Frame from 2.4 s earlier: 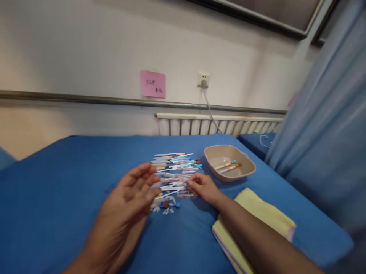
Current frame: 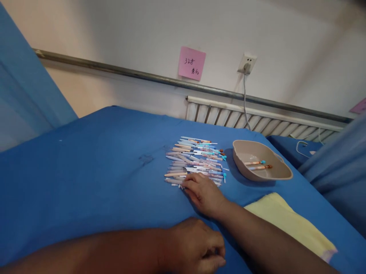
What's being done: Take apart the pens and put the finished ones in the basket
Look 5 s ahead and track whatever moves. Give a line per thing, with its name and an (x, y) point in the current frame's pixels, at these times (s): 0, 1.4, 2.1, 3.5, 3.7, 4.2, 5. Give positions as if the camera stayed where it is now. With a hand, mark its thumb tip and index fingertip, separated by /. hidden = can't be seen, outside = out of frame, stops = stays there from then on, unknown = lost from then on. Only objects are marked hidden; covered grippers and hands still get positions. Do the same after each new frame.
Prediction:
thin white pen refill: hidden (195, 175) (196, 176) (194, 182) (196, 183) (199, 181) (202, 167)
left hand: (222, 270)/(223, 267) (187, 176)/(186, 178) (188, 178)/(189, 178) (192, 186)/(190, 183) (195, 185)/(192, 186) (194, 184)/(193, 183) (190, 170)/(194, 164)
right hand: (188, 191)/(181, 186) (206, 177)/(205, 177) (202, 179)/(201, 178) (202, 184)/(198, 183) (202, 184)/(198, 183) (204, 184)/(202, 183) (215, 164)/(212, 167)

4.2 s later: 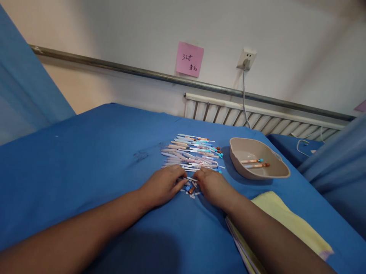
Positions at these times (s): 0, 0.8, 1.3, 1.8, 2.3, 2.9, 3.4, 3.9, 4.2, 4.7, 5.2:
thin white pen refill: (192, 179) (194, 164) (201, 163) (204, 160) (202, 164) (203, 162) (204, 163) (201, 165) (198, 167) (204, 164) (202, 168)
translucent pen grip barrel: hidden hidden hidden (177, 156) (180, 163) (179, 160) (169, 156) (173, 155) hidden hidden hidden
left hand: (186, 182)/(186, 181) (182, 168)/(187, 161) (182, 185)/(184, 183) (181, 161)/(180, 166) (183, 165)/(184, 168) (181, 162)/(180, 166) (173, 159)/(174, 157) (174, 157)/(171, 161) (189, 176)/(180, 184) (182, 168)/(185, 169) (178, 169)/(184, 167)
right hand: (198, 181)/(196, 181) (207, 162)/(205, 164) (214, 157)/(211, 165) (218, 155)/(215, 163) (214, 157)/(212, 164) (216, 155)/(213, 163) (215, 155)/(214, 162) (209, 160)/(210, 163) (206, 163)/(206, 165) (204, 162)/(203, 162) (203, 165)/(204, 169)

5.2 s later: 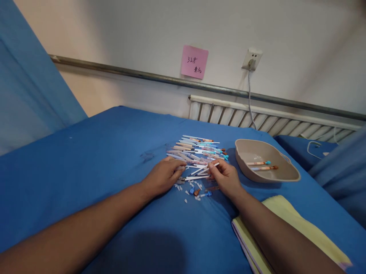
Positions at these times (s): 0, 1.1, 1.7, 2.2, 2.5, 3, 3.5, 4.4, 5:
thin white pen refill: (208, 169) (206, 181) (202, 187) (202, 187) (202, 187) (202, 187) (202, 187) hidden hidden
pale pen front barrel: hidden hidden hidden hidden hidden hidden hidden (185, 176) (190, 186)
white pen refill: hidden hidden (196, 178) (196, 176) (197, 174) (197, 167) (200, 173) (200, 180) (204, 183)
left hand: (184, 170)/(189, 168) (183, 175)/(181, 179) (185, 175)/(183, 177) (187, 177)/(188, 177) (188, 178)/(191, 172) (185, 169)/(184, 172) (185, 175)/(188, 174) (194, 181)/(191, 180) (196, 190)/(197, 193)
right hand: (209, 165)/(209, 170) (210, 172)/(207, 170) (201, 181)/(200, 178) (199, 178)/(198, 181) (201, 175)/(199, 177) (205, 171)/(204, 174) (203, 174)/(201, 177) (205, 170)/(199, 169) (232, 158)/(208, 160)

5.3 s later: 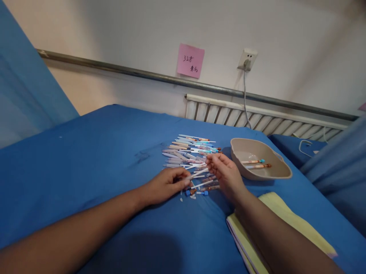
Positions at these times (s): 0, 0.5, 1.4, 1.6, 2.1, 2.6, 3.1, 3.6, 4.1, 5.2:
pale pen front barrel: (188, 179) (187, 168) (182, 163) (180, 166) (183, 164) (183, 169) (182, 171) (183, 172) (184, 176) (187, 177)
white pen refill: (198, 174) (194, 160) (188, 152) (186, 153) (189, 157) (195, 166) (196, 166) (195, 170) hidden hidden
patterned pen rear barrel: (213, 188) (211, 188) (208, 188) (206, 189) (209, 182) (215, 165) (214, 164) (210, 167) (202, 175) (204, 176)
left hand: (193, 183)/(193, 186) (191, 173)/(189, 175) (186, 165)/(188, 168) (184, 162)/(188, 165) (187, 168)/(187, 172) (188, 173)/(191, 171) (188, 174)/(191, 172) (188, 176)/(192, 174) (190, 180)/(195, 181) (191, 173)/(192, 177)
right hand: (217, 156)/(208, 159) (208, 197)/(207, 193) (213, 189)/(213, 187) (212, 190)/(211, 187) (214, 188)/(213, 187) (225, 160)/(223, 167) (224, 160)/(223, 167) (221, 162)/(221, 169) (208, 176)/(206, 177) (205, 179)/(207, 180)

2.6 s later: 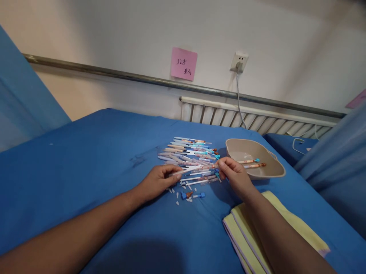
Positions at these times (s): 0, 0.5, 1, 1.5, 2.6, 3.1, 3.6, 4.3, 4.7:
pale pen front barrel: (178, 173) (177, 174) (178, 176) (179, 180) (182, 180) (181, 180) (182, 177) (184, 176) (184, 180)
patterned pen rear barrel: (210, 167) (209, 166) (205, 169) (196, 178) (199, 179) (194, 180) (194, 179) (195, 178) (195, 181)
left hand: (183, 177)/(186, 174) (183, 178)/(186, 175) (183, 180)/(187, 177) (185, 184)/(190, 184) (186, 176)/(187, 180) (186, 177)/(183, 179) (184, 176)/(183, 173) (185, 176)/(184, 171) (186, 183)/(186, 181)
right hand: (220, 162)/(218, 169) (218, 162)/(218, 169) (215, 164)/(216, 171) (203, 179)/(201, 180) (200, 182)/(202, 183) (200, 182)/(200, 184) (202, 181)/(203, 188) (202, 179)/(203, 185) (199, 186)/(193, 186)

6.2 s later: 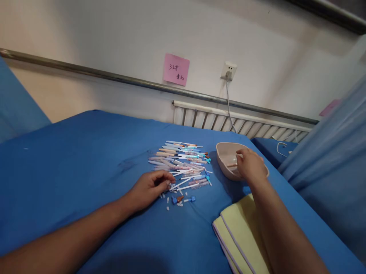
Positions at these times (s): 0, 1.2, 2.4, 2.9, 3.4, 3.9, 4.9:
translucent pinkish pen barrel: hidden hidden hidden hidden hidden (161, 189) (167, 184)
left hand: (171, 182)/(174, 182) (154, 184)/(157, 186) (153, 176)/(157, 176) (151, 176)/(154, 177) (152, 197)/(156, 195) (154, 191)/(157, 189) (164, 185)/(165, 185)
right hand: (239, 157)/(236, 153) (208, 178)/(205, 180) (189, 179)/(186, 178) (191, 181)/(191, 182) (193, 186)/(191, 187) (191, 197)/(191, 201) (190, 202)/(188, 205)

